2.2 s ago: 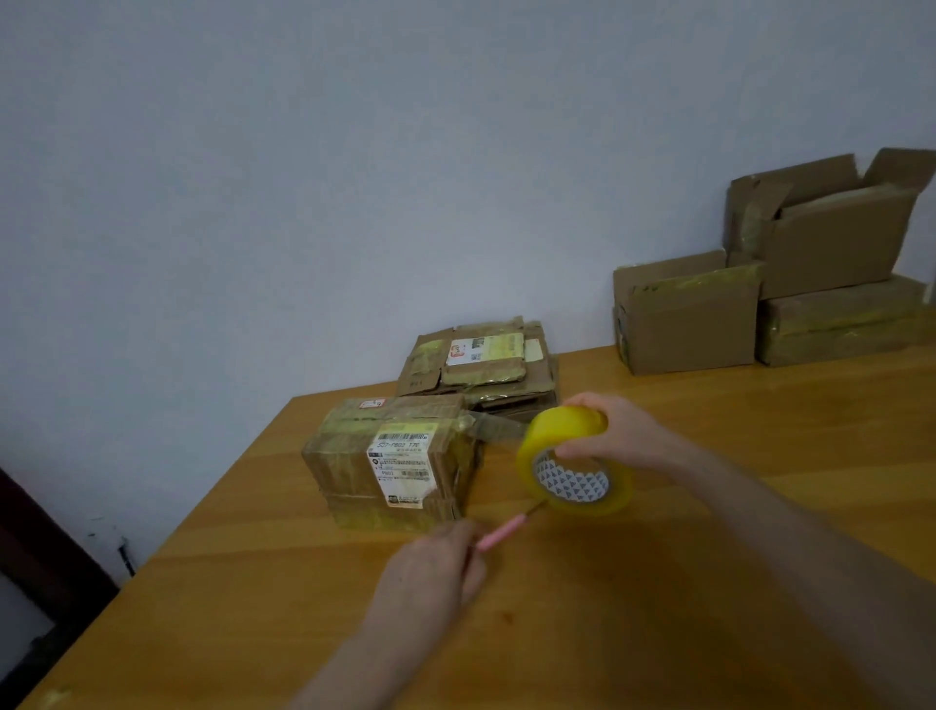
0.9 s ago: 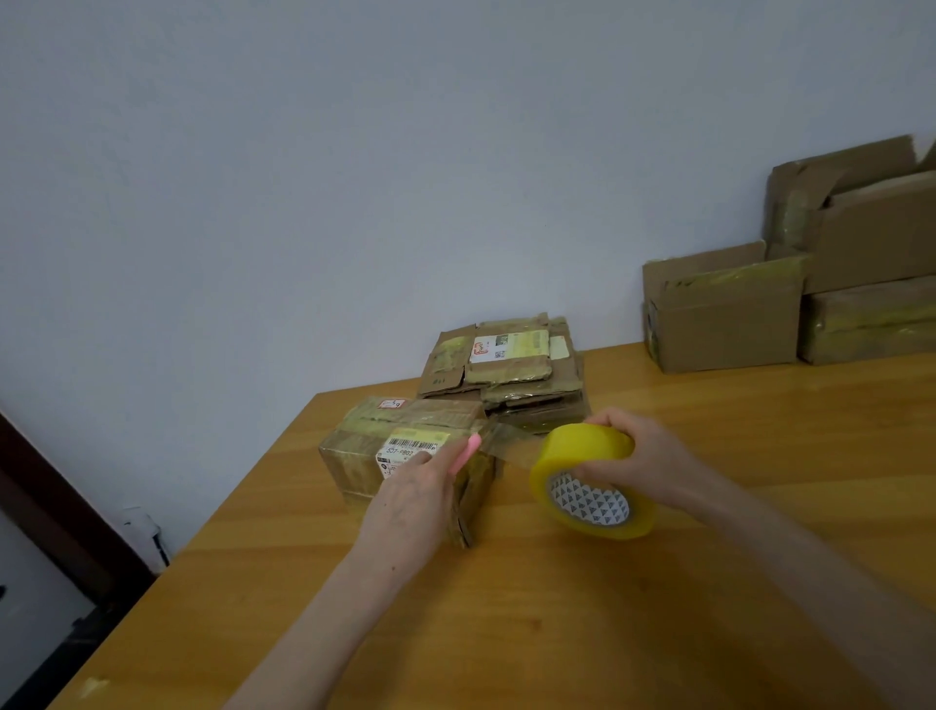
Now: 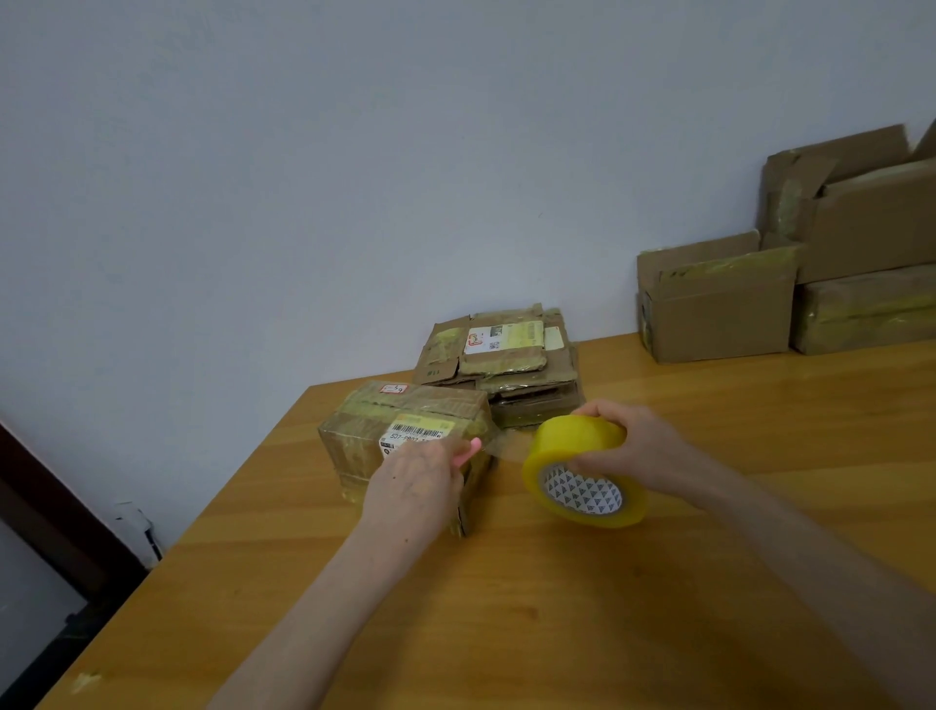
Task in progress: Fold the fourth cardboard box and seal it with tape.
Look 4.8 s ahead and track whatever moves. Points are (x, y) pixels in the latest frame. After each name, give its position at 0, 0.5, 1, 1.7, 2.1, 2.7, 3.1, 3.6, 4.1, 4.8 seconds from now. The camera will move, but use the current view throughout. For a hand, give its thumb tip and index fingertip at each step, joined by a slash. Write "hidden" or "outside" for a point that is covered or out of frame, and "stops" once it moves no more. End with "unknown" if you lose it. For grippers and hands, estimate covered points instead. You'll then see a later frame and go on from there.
rectangular cardboard box with barcode label: (404, 445) (414, 427) (406, 431) (410, 430) (405, 430) (420, 421) (394, 438) stops
yellow tape roll: (584, 473) (583, 473) (586, 472) (583, 473) (584, 473) (580, 468) (603, 441) (648, 436) (710, 442) (726, 430)
pink utility knife: (465, 454) (470, 457) (461, 449) (472, 454) (464, 463) (490, 457) (478, 475) (531, 514) stops
left hand: (465, 442)/(474, 429) (474, 446)/(476, 439) (449, 453)/(471, 422) (468, 442)/(473, 438) (464, 456)/(474, 440) (488, 445)/(479, 443) (466, 484)/(490, 449) (563, 386)/(569, 403) (623, 359)/(626, 371) (648, 377)/(640, 388)
right hand: (563, 463)/(563, 421) (563, 469)/(563, 424) (568, 468)/(580, 425) (563, 471)/(569, 426) (565, 469)/(571, 426) (558, 472)/(562, 423) (598, 440)/(612, 402) (661, 456)/(680, 407) (718, 451)/(743, 407) (722, 454)/(753, 402)

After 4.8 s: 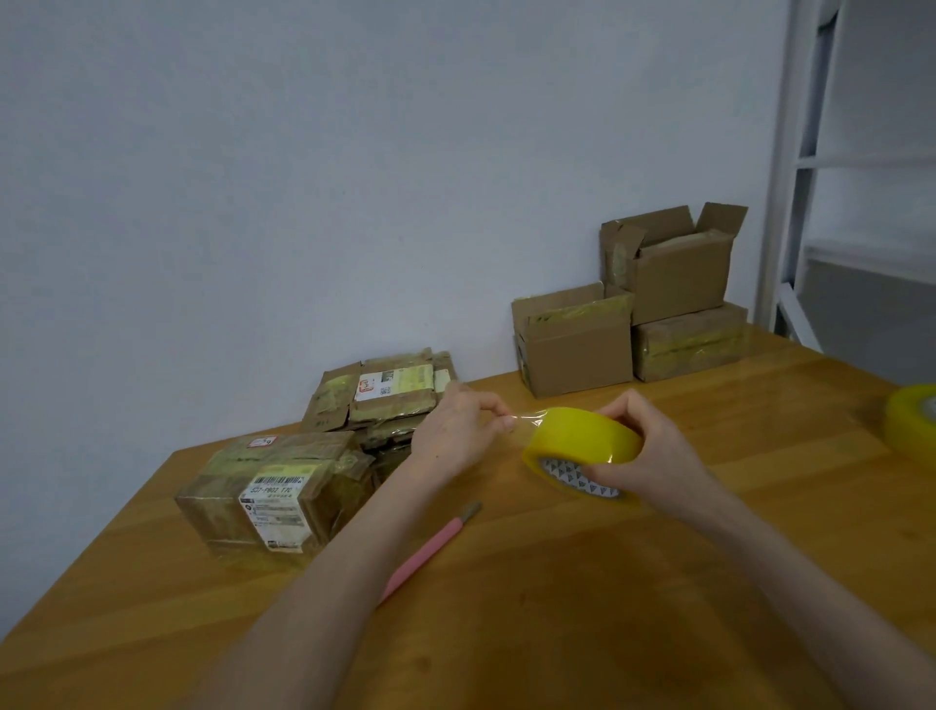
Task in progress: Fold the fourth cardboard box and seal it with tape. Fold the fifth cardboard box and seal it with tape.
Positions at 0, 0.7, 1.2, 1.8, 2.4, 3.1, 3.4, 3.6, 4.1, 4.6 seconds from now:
rectangular cardboard box with barcode label: (275, 498) (283, 507) (291, 516) (255, 500) (498, 237) (551, 274) stops
small cardboard box with red-marked label: (376, 389) (376, 389) (376, 389) (376, 389) (376, 389) (376, 389) (376, 389) (357, 386) (305, 384) (269, 506)
yellow tape roll: (582, 454) (625, 472) stops
left hand: (516, 414)/(510, 424) (245, 452)/(242, 445) (262, 452)/(230, 485) (163, 486)/(170, 494) (453, 260)/(428, 237) (451, 328)/(450, 305) (307, 390)/(280, 385) (311, 394)/(296, 400) (215, 399)/(209, 396) (266, 541)/(178, 469)
right hand: (576, 476)/(594, 428) (296, 466)/(330, 417) (318, 444)/(364, 426) (293, 456)/(322, 441) (549, 263)/(574, 234) (505, 328)/(506, 309) (425, 373)/(441, 367) (388, 380)/(397, 380) (355, 427)/(357, 393) (288, 522)/(335, 438)

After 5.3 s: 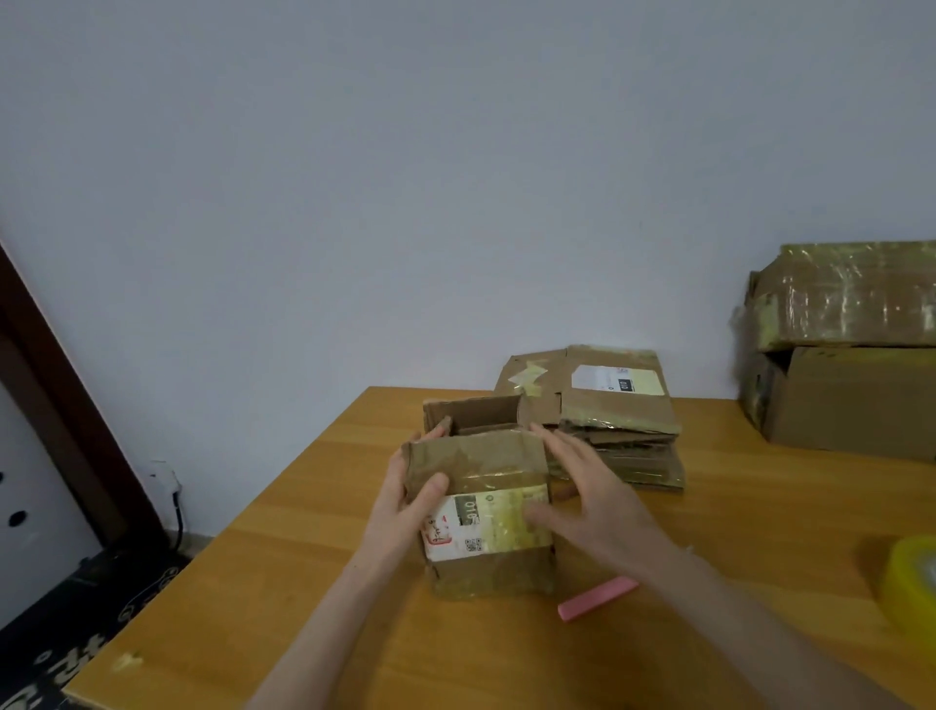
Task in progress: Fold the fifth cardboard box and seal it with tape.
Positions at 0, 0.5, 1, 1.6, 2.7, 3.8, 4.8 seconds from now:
small cardboard box with red-marked label: (484, 501) (480, 505) (483, 498) (478, 500) (582, 523) (554, 531) (563, 551)
left hand: (463, 480)/(439, 428) (457, 484)/(441, 448) (470, 487)/(446, 416) (447, 453)/(429, 406) (562, 470)/(541, 431) (532, 497)/(523, 439) (552, 528)/(534, 455)
right hand: (516, 507)/(529, 421) (521, 490)/(508, 433) (523, 500)/(523, 413) (517, 455)/(523, 426) (612, 520)/(596, 452) (584, 451)/(573, 454) (586, 546)/(582, 467)

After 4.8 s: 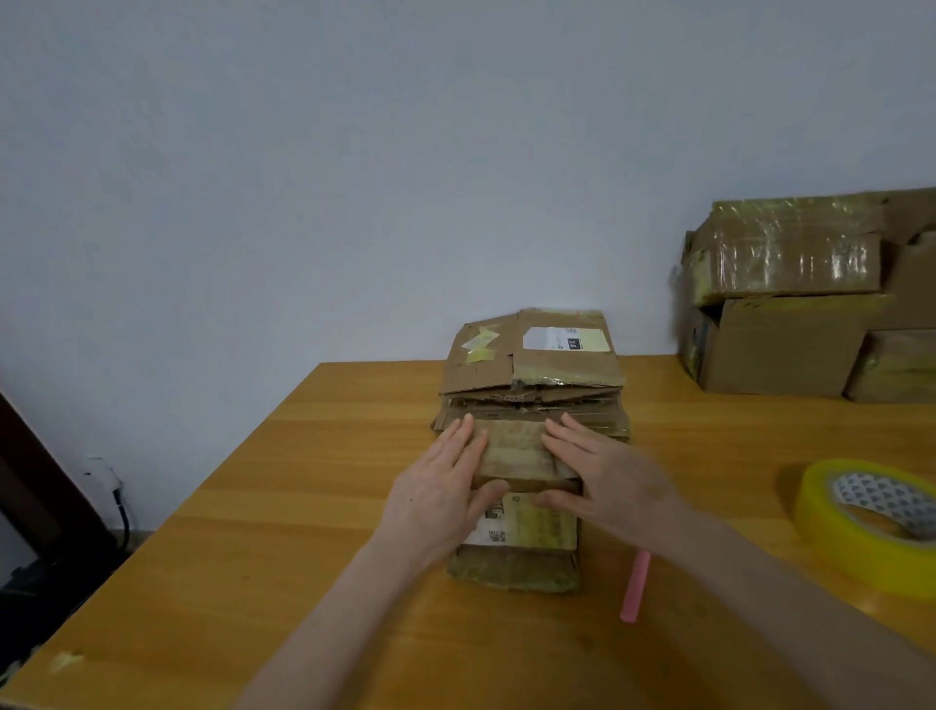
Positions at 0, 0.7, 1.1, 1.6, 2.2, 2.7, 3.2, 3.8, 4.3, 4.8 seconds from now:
yellow tape roll: (872, 524) (872, 524) (872, 524) (872, 524) outside (767, 360) (561, 404) (525, 391) (559, 396) (544, 403)
left hand: (505, 480)/(487, 414) (512, 489)/(487, 418) (528, 495)/(499, 414) (721, 470)/(728, 415) (803, 448)/(794, 453) (568, 286)/(567, 308) (459, 383)/(464, 406) (424, 392)/(435, 411) (422, 420)/(429, 444) (527, 485)/(501, 404)
right hand: (537, 492)/(534, 421) (532, 494)/(535, 423) (538, 507)/(547, 412) (756, 474)/(736, 424) (844, 476)/(822, 456) (633, 344)/(650, 278) (512, 385)/(498, 332) (526, 383)/(524, 350) (533, 389)/(531, 337) (524, 403)/(525, 343)

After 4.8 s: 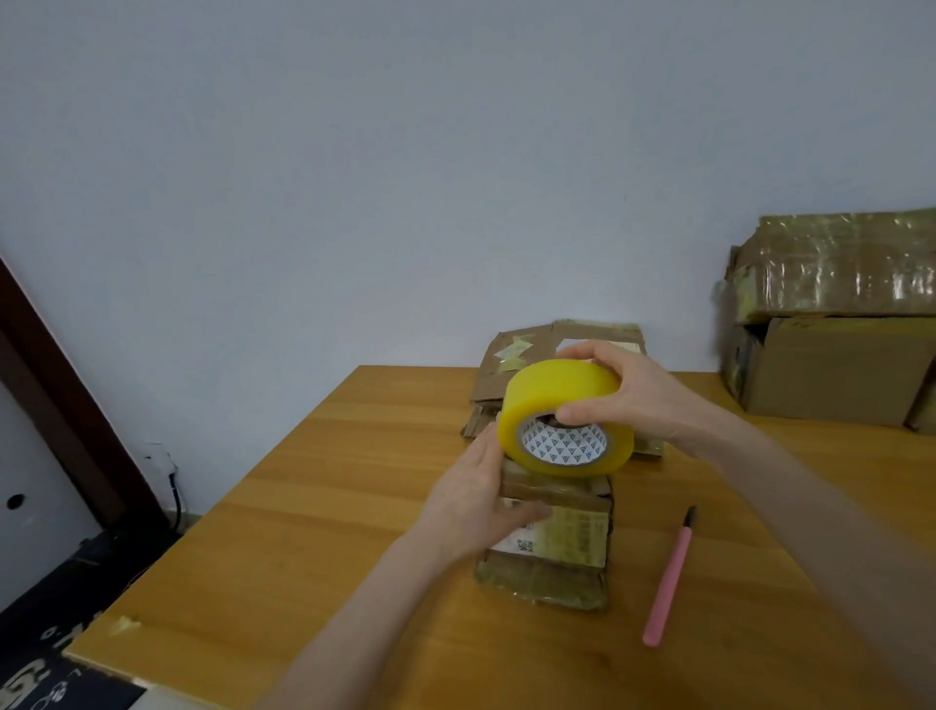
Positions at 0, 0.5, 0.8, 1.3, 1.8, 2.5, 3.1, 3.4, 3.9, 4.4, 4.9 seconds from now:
small cardboard box with red-marked label: (548, 527) (546, 515) (547, 514) (545, 511) (495, 504) (486, 500) (489, 493) (490, 503) (490, 503) (490, 503) (484, 488)
yellow tape roll: (566, 419) (630, 417) (663, 436) (690, 463) (620, 488) (611, 499) (633, 494) (636, 495) stops
pink utility knife: (668, 580) (668, 580) (668, 580) (668, 580) (668, 580) (668, 580) (668, 580) (668, 580) (670, 615) (588, 554) (574, 445)
left hand: (550, 497)/(528, 416) (526, 490)/(512, 416) (528, 494)/(515, 424) (524, 493)/(513, 429) (484, 492)/(468, 431) (555, 489)/(549, 427) (558, 482)/(536, 422) (680, 544)/(670, 530) (656, 640)/(646, 613) (579, 572)/(579, 562) (565, 443)/(557, 413)
right hand: (550, 416)/(554, 357) (600, 385)/(607, 352) (632, 396)/(641, 376) (659, 445)/(660, 408) (607, 476)/(615, 436) (606, 490)/(619, 452) (621, 467)/(624, 423) (725, 441)/(718, 433) (802, 457)/(786, 453) (744, 435)/(743, 424) (631, 497)/(630, 442)

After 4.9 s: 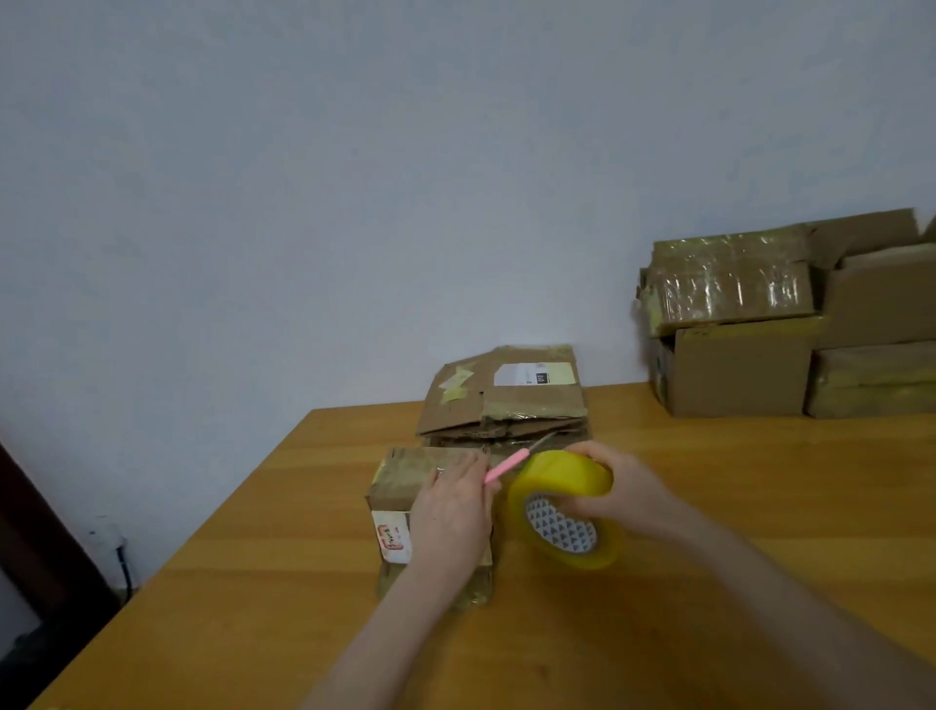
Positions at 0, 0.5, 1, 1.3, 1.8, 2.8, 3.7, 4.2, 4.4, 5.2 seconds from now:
small cardboard box with red-marked label: (427, 518) (431, 507) (445, 514) (435, 506) (439, 487) (442, 495) stops
yellow tape roll: (565, 508) (578, 522) (579, 529) (577, 530) (574, 530) (598, 501) (791, 478) (839, 485) (861, 502) (903, 493)
pink utility knife: (506, 466) (489, 475) (467, 438) (482, 491) (487, 504) (501, 523) (512, 555) (517, 574) stops
left hand: (495, 465)/(489, 438) (469, 504)/(470, 472) (463, 455)/(457, 438) (465, 493)/(479, 455) (492, 495)/(484, 484) (487, 539)/(515, 498) (694, 410)/(703, 419) (724, 408)/(738, 411) (729, 405)/(727, 379) (537, 385)/(537, 385)
right hand: (557, 509)/(554, 457) (560, 519)/(550, 463) (557, 510)/(565, 464) (556, 512)/(562, 463) (553, 520)/(555, 470) (589, 501)/(604, 451) (780, 501)/(807, 441) (821, 502)/(839, 448) (836, 511)/(857, 458) (871, 519)/(897, 451)

